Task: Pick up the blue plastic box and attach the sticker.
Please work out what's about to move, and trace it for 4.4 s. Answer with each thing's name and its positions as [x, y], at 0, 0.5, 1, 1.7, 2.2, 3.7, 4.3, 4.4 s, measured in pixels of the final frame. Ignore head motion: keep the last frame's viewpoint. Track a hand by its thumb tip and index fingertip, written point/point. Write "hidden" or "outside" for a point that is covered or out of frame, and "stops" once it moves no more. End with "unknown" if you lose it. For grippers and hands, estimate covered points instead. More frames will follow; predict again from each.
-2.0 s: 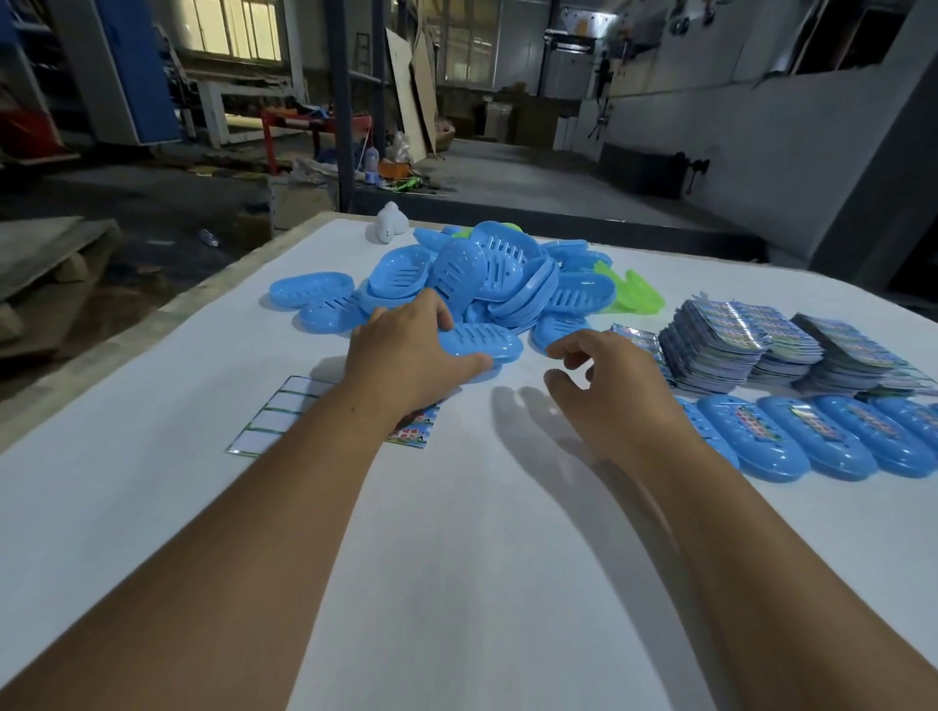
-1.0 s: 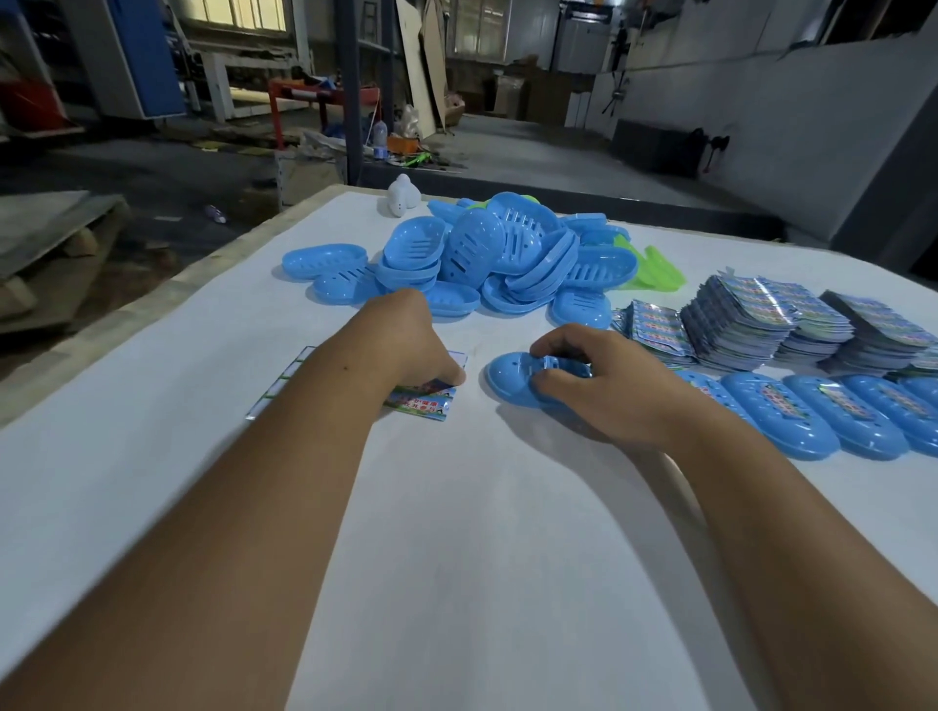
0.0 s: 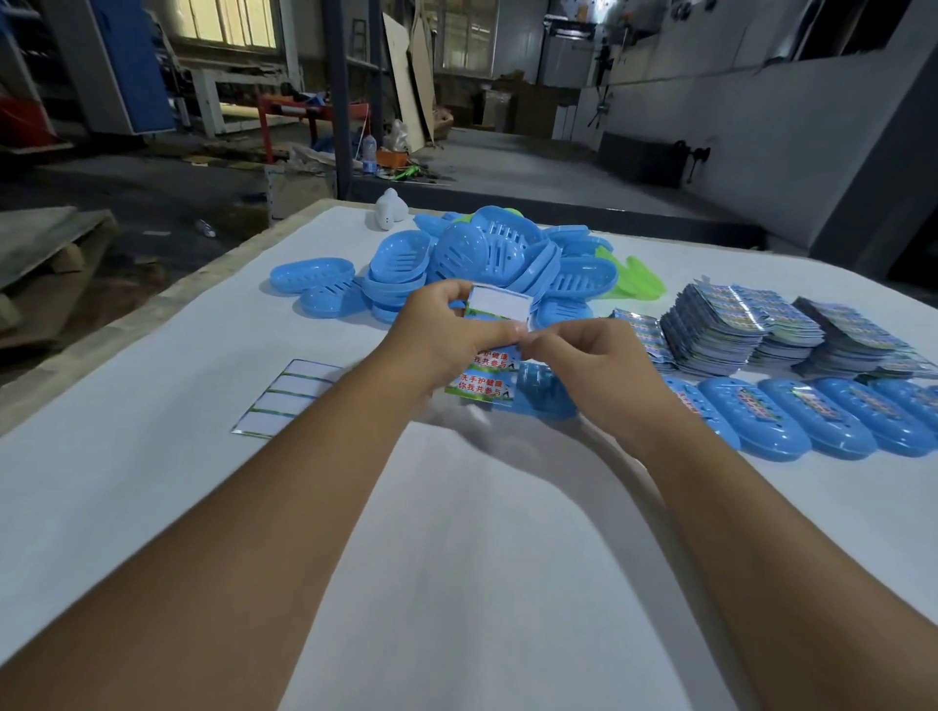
sticker backing sheet: [490, 346] [530, 339] [535, 341] [538, 344] [538, 352] [446, 412] stops
colorful printed sticker: [494, 331] [528, 323] [534, 325] [534, 329] [535, 340] [546, 348] [540, 340] [538, 339]
colorful printed sticker: [490, 361] [528, 352] [534, 352] [538, 362] hidden hidden hidden hidden
colorful printed sticker: [481, 386] [528, 380] [535, 382] [542, 390] [549, 397] hidden hidden hidden
left hand: [529, 332]/[500, 303] [492, 300]/[493, 284] [500, 310]/[499, 284] [525, 323]/[506, 286] [532, 334]/[517, 303] [520, 329]/[514, 347] [548, 330]/[546, 342] [543, 326]/[545, 336]
right hand: [524, 335]/[524, 365] [560, 325]/[558, 356] [567, 322]/[562, 351] [533, 324]/[529, 341] [546, 342]/[537, 365] [556, 335]/[553, 354] [543, 329]/[543, 355] [545, 316]/[534, 347]

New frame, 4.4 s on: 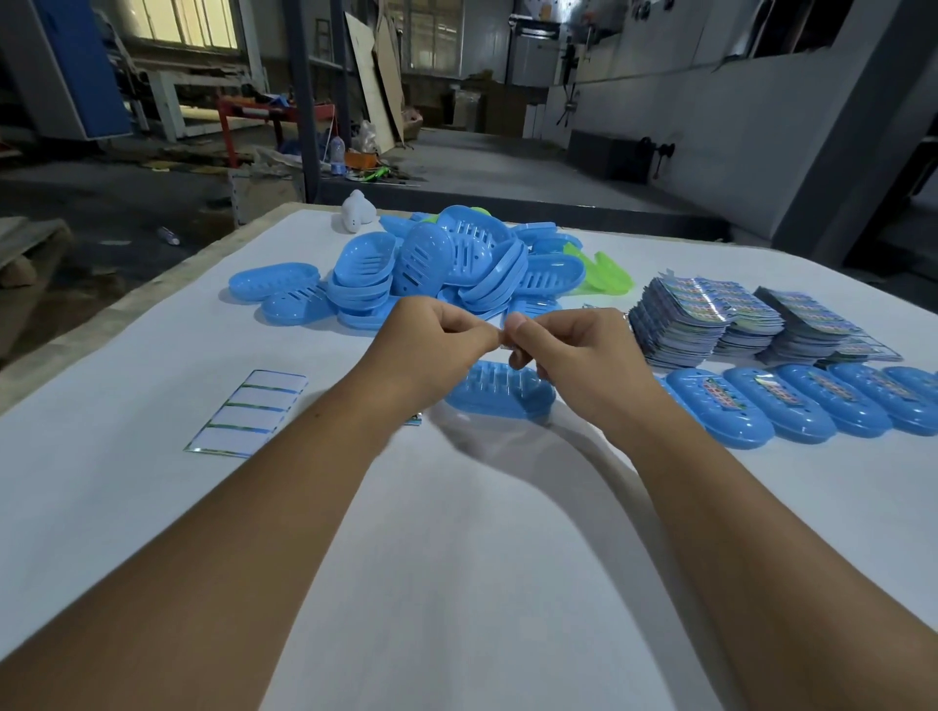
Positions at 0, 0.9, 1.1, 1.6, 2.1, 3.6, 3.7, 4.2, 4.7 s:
blue slotted plastic soap box: [378, 315] [378, 315] [378, 315] [378, 315] [378, 315] [378, 315] [378, 315] [385, 312] [393, 294]
colorful printed sticker: [504, 339] [496, 367] [494, 372] [500, 376] hidden hidden hidden hidden hidden
left hand: [508, 325]/[511, 335] [488, 362]/[476, 376] [482, 364]/[470, 381] [480, 371]/[461, 390] [488, 351]/[456, 346] [457, 345]/[446, 336] [454, 346]/[445, 343] [406, 321]/[403, 298] [411, 287]/[402, 296]
right hand: [511, 315]/[502, 347] [508, 363]/[540, 387] [507, 366]/[534, 390] [505, 374]/[532, 396] [505, 362]/[540, 387] [594, 381]/[576, 364] [599, 384]/[575, 366] [530, 364]/[516, 350] [525, 361]/[515, 348]

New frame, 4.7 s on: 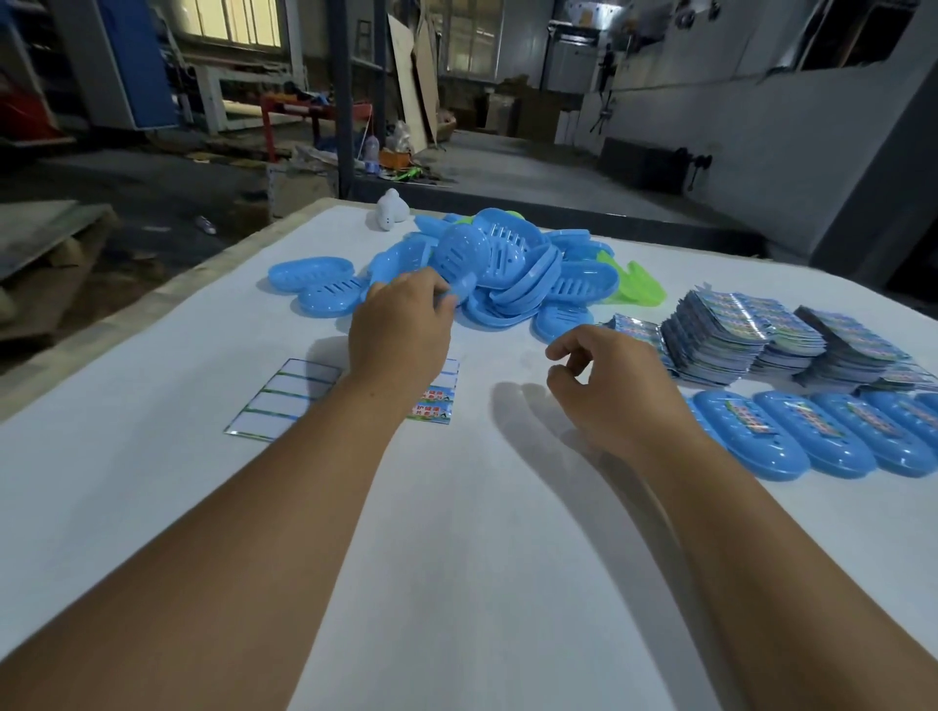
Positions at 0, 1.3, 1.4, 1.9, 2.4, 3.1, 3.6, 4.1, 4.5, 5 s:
blue slotted plastic soap box: [429, 293] [527, 383] [528, 383] [537, 392] stops
sticker backing sheet: [435, 391] [437, 390] [437, 388] [484, 332] [536, 323] [540, 324] [543, 326] [545, 328] [543, 327] [525, 325]
colorful printed sticker: [435, 394] hidden hidden [484, 347] [534, 338] [539, 336] [539, 342] stops
colorful printed sticker: [429, 412] [431, 412] [428, 413] [485, 375] [530, 367] [540, 367] [534, 371] [533, 375] [534, 372] [518, 369]
left hand: [446, 287]/[437, 295] [451, 381]/[418, 347] [453, 382]/[423, 346] [496, 306]/[486, 301] [508, 325]/[504, 291] [514, 328]/[507, 291] [528, 337]/[513, 303] [531, 341]/[519, 314] [530, 339]/[517, 315] [484, 322]/[487, 312]
right hand: [556, 367]/[547, 354] [528, 402]/[529, 345] [528, 402]/[529, 342] [521, 354]/[531, 307] [551, 331]/[566, 297] [549, 330]/[568, 301] [541, 345]/[537, 366] [542, 353]/[530, 369] [545, 350]/[541, 379] [557, 354]/[560, 380]

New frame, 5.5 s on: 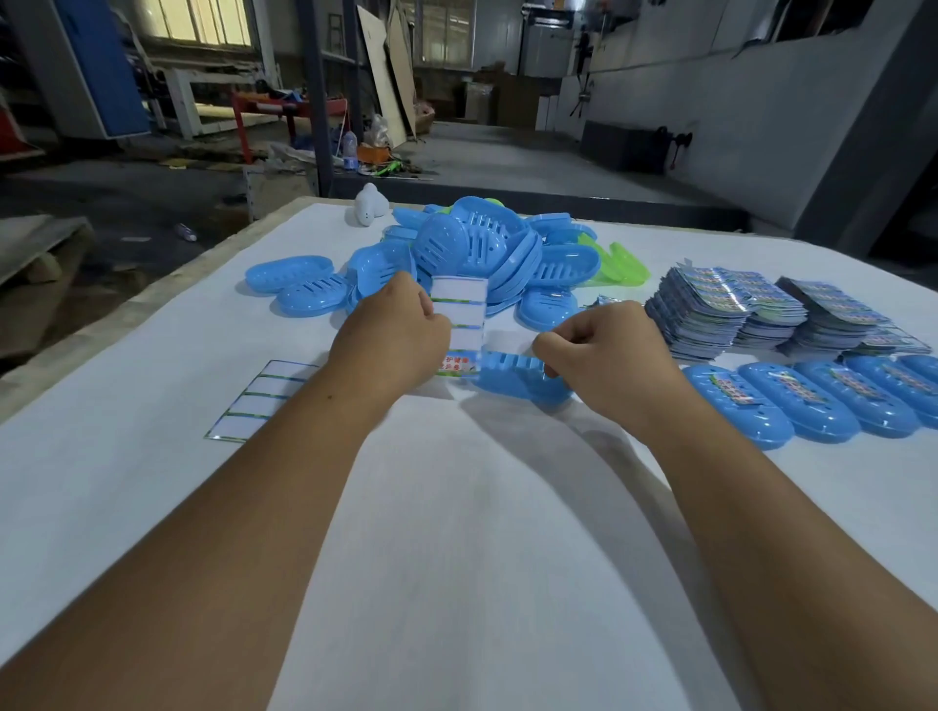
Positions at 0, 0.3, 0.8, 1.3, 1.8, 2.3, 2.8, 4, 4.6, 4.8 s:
sticker backing sheet: [457, 325] [429, 371] hidden hidden hidden hidden hidden [426, 371] stops
colorful printed sticker: [536, 352] [522, 352] [526, 342] [527, 341] [528, 323] [525, 329] [522, 352] hidden hidden hidden
colorful printed sticker: [456, 364] [422, 398] hidden hidden hidden hidden hidden hidden hidden hidden
left hand: [428, 312]/[425, 311] [402, 340]/[392, 342] [521, 331]/[520, 341] [526, 333]/[533, 343] [525, 312]/[517, 319] [512, 317]/[501, 324] [504, 347]/[505, 355] [515, 338]/[488, 332] [466, 305]/[456, 311] [469, 311]/[458, 314]
right hand: [547, 344]/[557, 369] [538, 348]/[555, 375] [530, 338]/[552, 363] [530, 335]/[542, 358] [529, 319]/[538, 344] [537, 324]/[556, 358] [543, 352]/[568, 374] [528, 344]/[572, 361] [505, 354]/[501, 328] [493, 371]/[501, 331]

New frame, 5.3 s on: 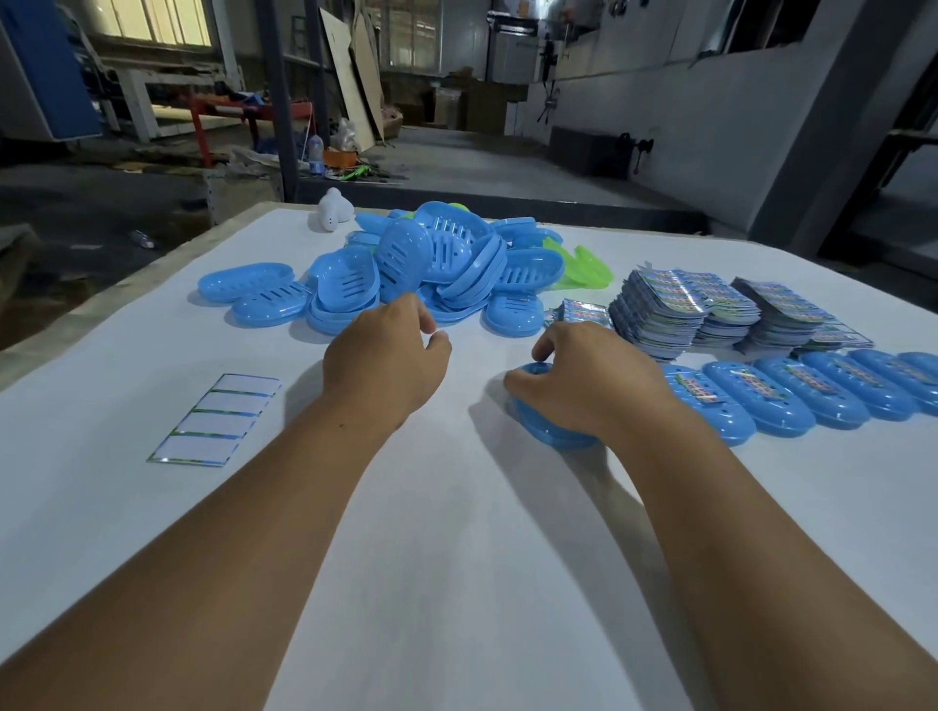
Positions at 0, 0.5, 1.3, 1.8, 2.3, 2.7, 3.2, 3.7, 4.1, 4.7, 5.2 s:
blue slotted plastic soap box: [551, 409] [603, 423] hidden hidden hidden hidden hidden hidden hidden hidden hidden
blue slotted plastic soap box: [344, 279] [344, 279] [334, 269] [340, 270] [474, 310] [476, 376] [476, 385] [485, 388] stops
sticker backing sheet: [387, 381] [387, 381] [387, 381] [387, 381] [387, 381] [387, 381] [393, 375] [434, 310] [482, 292] stops
colorful printed sticker: hidden hidden [373, 400] [373, 400] [373, 400] [373, 400] [380, 403] [437, 355] [478, 336] [483, 330] [481, 340]
left hand: [440, 324]/[425, 323] [438, 330]/[425, 333] [362, 304]/[346, 303] [336, 259]/[324, 273] [421, 261]/[431, 296] [405, 316]/[393, 333] [402, 376]/[375, 337] [448, 298]/[439, 291] [453, 306]/[445, 291] [465, 325]/[453, 293] [481, 332]/[473, 310]
right hand: [513, 371]/[537, 359] [565, 371]/[553, 338] [512, 357]/[502, 343] [511, 358]/[500, 347] [468, 357]/[494, 264] [462, 398]/[465, 335] [463, 401]/[462, 347] [471, 333]/[482, 305] [504, 316]/[502, 294] [502, 317]/[517, 316] [487, 334]/[498, 363]

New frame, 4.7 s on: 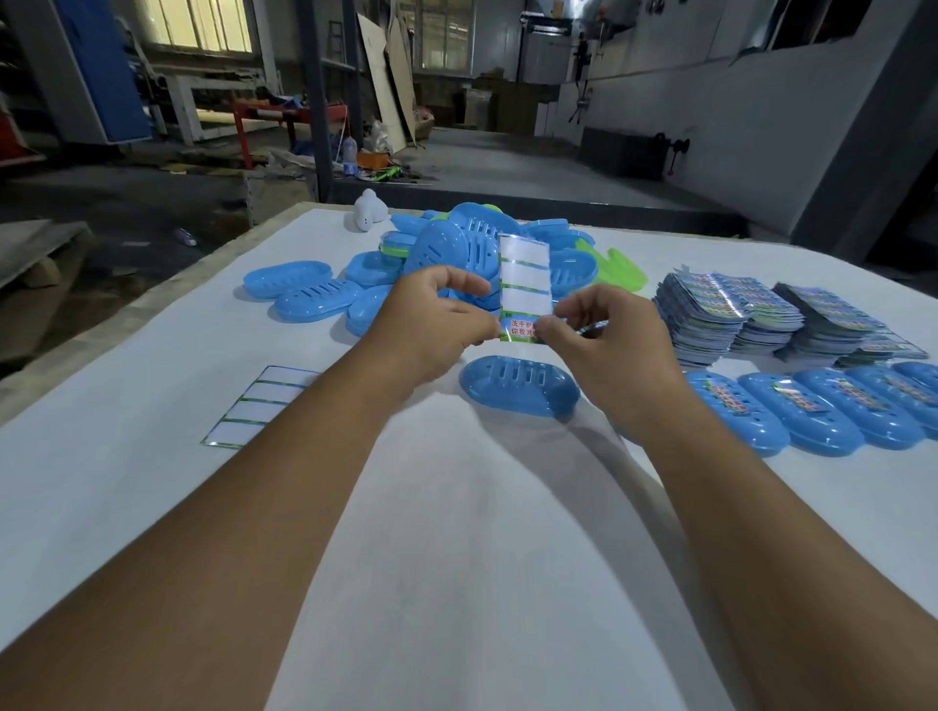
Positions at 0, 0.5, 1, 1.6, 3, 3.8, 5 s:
colorful printed sticker: [522, 328] [520, 339] [520, 343] [522, 350] [525, 347] [521, 329] [520, 370]
left hand: [501, 324]/[490, 292] [516, 331]/[509, 310] [517, 335]/[512, 316] [485, 318]/[490, 323] [526, 328]/[522, 351] [520, 305]/[514, 325] [502, 366]/[494, 382]
right hand: [537, 317]/[552, 317] [522, 334]/[532, 362] [533, 338]/[539, 362] [538, 335]/[533, 356] [535, 337]/[547, 356] [528, 318]/[541, 342] [529, 364]/[555, 385]

